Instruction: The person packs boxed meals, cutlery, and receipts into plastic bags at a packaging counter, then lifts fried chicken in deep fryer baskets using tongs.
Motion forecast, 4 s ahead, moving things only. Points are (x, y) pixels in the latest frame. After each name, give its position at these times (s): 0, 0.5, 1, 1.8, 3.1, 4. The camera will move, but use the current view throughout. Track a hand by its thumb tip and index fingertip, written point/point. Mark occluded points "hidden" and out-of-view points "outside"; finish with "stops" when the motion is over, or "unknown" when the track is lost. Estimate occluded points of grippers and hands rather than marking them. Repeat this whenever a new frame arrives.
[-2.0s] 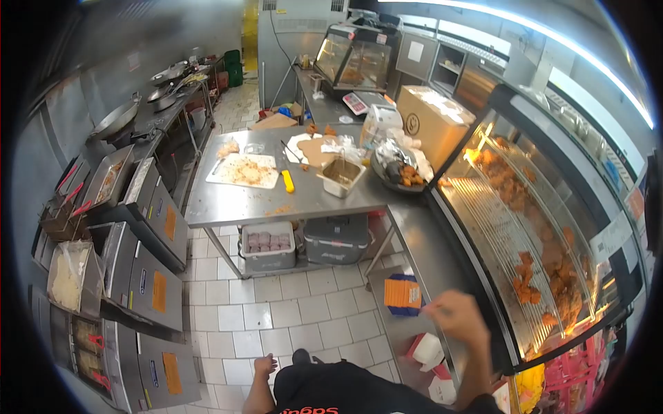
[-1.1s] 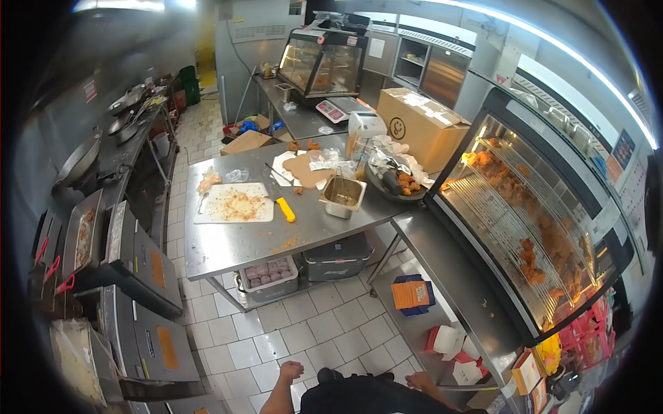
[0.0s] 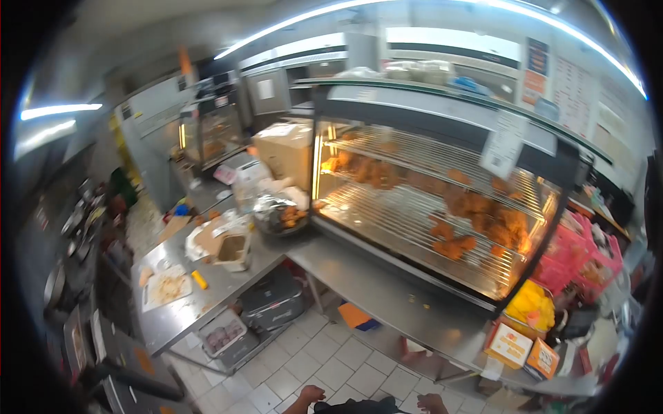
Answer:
left hand: (324, 394)/(322, 396) (425, 378)/(421, 375) (527, 387)/(528, 386) unknown
right hand: (418, 398)/(419, 399) (458, 410)/outside (548, 409)/outside unknown

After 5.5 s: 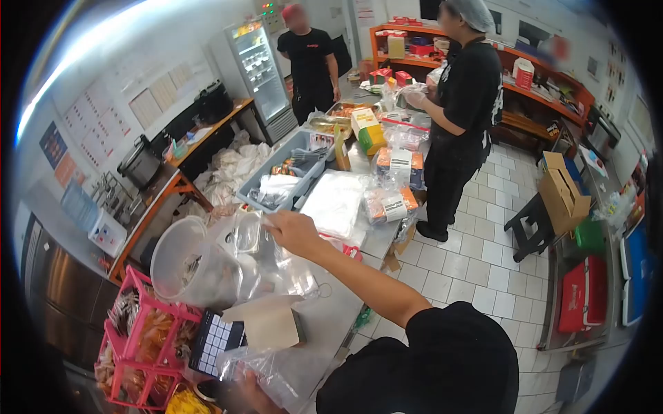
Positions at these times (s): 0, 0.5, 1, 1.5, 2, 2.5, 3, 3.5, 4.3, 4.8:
clear plastic bag: (264, 373) (264, 365) (268, 391) (271, 386) (265, 377) (270, 375) (273, 377) (275, 389) (240, 360) (253, 362)
clear plastic bag: (254, 254) (282, 275) stops
left hand: (248, 371)/(243, 362) (269, 372)/(270, 367) (270, 380)/(271, 381) (256, 392)/(255, 396) (250, 390)/(242, 390) (258, 387)/(256, 388) (255, 385)/(251, 389) (262, 384)/(254, 380) (206, 388)/(202, 394) (241, 387)/(224, 382)
right hand: (266, 231)/(271, 225) (268, 343)/(262, 326) (278, 393)/(281, 383) (279, 363)/(285, 358) (285, 358)/(288, 353) (294, 362)/(294, 361) (286, 356)/(291, 355) (277, 374)/(268, 370) (281, 318)/(293, 314) (266, 343)/(273, 337)

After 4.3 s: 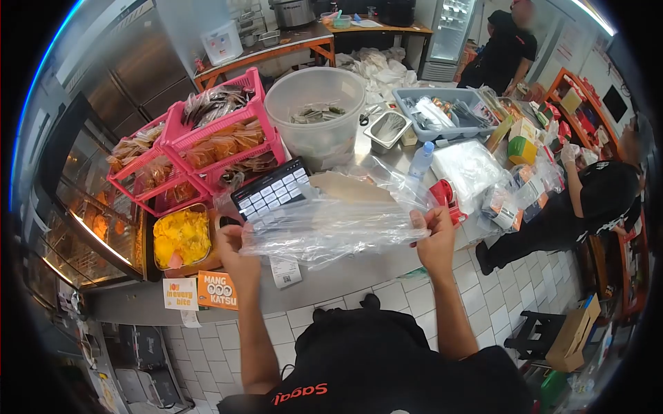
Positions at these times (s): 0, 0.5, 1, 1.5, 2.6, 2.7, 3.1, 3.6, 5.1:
orange and blue Mang Katsu meal box: (219, 291) (219, 291) (219, 291) (219, 291) (218, 265) (253, 262) (338, 274) (338, 274) (343, 248)
clear plastic bag: (331, 230) (354, 242) (344, 286) (339, 284) (310, 301) (320, 297) (317, 278) (309, 272) (337, 267)
left hand: (258, 231)/(246, 235) (305, 256)/(298, 241) (290, 292)/(281, 280) (312, 311)/(309, 302) (291, 309)/(289, 286) (292, 307)/(293, 288) (296, 298)/(292, 257) (259, 280)/(249, 242) (334, 320)/(309, 290)
right hand: (408, 221)/(419, 226) (385, 233)/(401, 233) (395, 267)/(395, 257) (377, 287)/(382, 265) (227, 299)/(201, 233) (260, 296)/(237, 228) (346, 286)/(316, 261) (386, 261)/(386, 245) (438, 116)/(443, 119)

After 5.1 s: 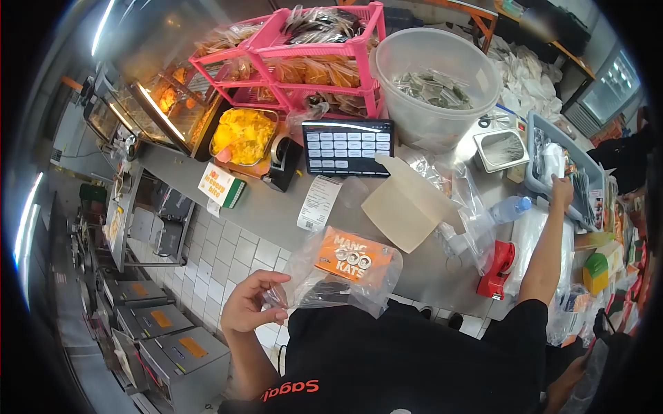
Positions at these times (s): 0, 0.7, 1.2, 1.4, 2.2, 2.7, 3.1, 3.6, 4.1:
orange and blue Mang Katsu meal box: (353, 257) (341, 270) (250, 238) (290, 245) (347, 259) (375, 269) (375, 270) (377, 262) (316, 231)
clear plastic bag: (329, 274) (320, 253) (241, 223) (289, 233) (331, 232) (346, 247) (353, 223) (337, 225) (318, 198)
white napkin and cutlery packet: (554, 164) (570, 148) hidden hidden hidden hidden hidden hidden hidden
left hand: (286, 317)/(287, 278) (247, 240)/(252, 186) (219, 235)/(242, 186) (238, 224)/(243, 179) (308, 261)/(328, 213) (334, 277)/(351, 251) (352, 267)/(362, 243) (355, 257)/(361, 238) (318, 215)/(328, 218)
right hand: (557, 174)/(559, 180) (578, 171)/(573, 150) (292, 265)/(291, 257) (310, 261)/(314, 247) (347, 288)/(378, 247) (328, 264)/(338, 240) (340, 236)/(353, 224) (329, 253)/(350, 234) (302, 266)/(274, 249)

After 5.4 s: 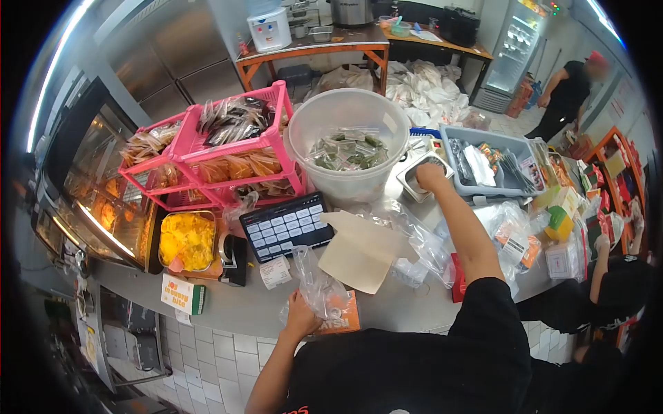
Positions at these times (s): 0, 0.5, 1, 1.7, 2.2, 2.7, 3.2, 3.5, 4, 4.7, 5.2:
orange and blue Mang Katsu meal box: (336, 313) (335, 313) (330, 315) (330, 315) (329, 314) (328, 313) (331, 307) (320, 306) (327, 307) (333, 305) (333, 306)
clear plastic bag: (317, 290) (316, 290) (319, 291) (316, 290) (314, 290) (316, 289) (322, 293) (319, 303) (317, 297) (308, 289) (310, 287)
thin white cable tie: hidden (431, 162) (334, 305) (428, 191) (433, 154) (338, 319) (333, 319) (338, 323) (336, 313) (324, 305) (328, 295)
left hand: (323, 307)/(324, 297) (320, 310)/(322, 300) (317, 307)/(319, 294) (318, 308)/(320, 294) (317, 307)/(320, 294) (316, 306)/(318, 295) (315, 311)/(314, 301) (315, 313)/(312, 311) (318, 312)/(315, 304) (315, 307)/(311, 299) (321, 304)/(315, 294)
right hand: (424, 180)/(421, 179) (430, 169)/(433, 164) (347, 308)/(347, 303) (433, 194)/(435, 196) (433, 156)/(437, 160) (348, 319)/(352, 316) (334, 319)/(337, 317) (336, 322)/(338, 318) (335, 312)/(336, 312) (326, 308)/(323, 300) (329, 304)/(324, 298)

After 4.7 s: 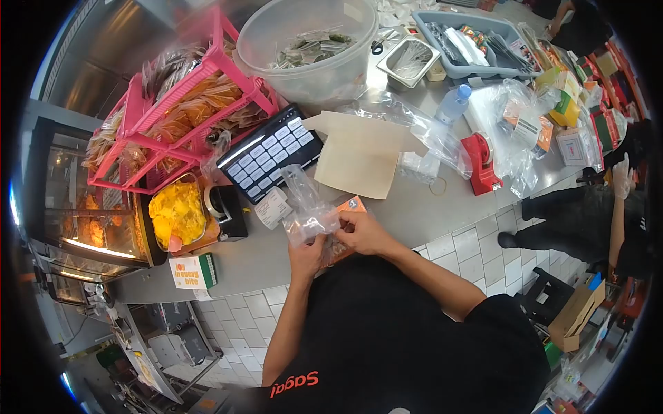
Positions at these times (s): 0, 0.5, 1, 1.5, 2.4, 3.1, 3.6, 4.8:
thin white cable tie: (334, 228) (335, 215) (335, 221) (340, 216) (337, 219) (331, 221) (327, 230) (331, 228)
left hand: (324, 234)/(318, 226) (330, 229)/(321, 219) (328, 228)/(319, 221) (334, 232)/(322, 219) (329, 228)/(318, 219) (326, 227)/(319, 218) (327, 222)/(315, 210) (322, 226)/(325, 228)

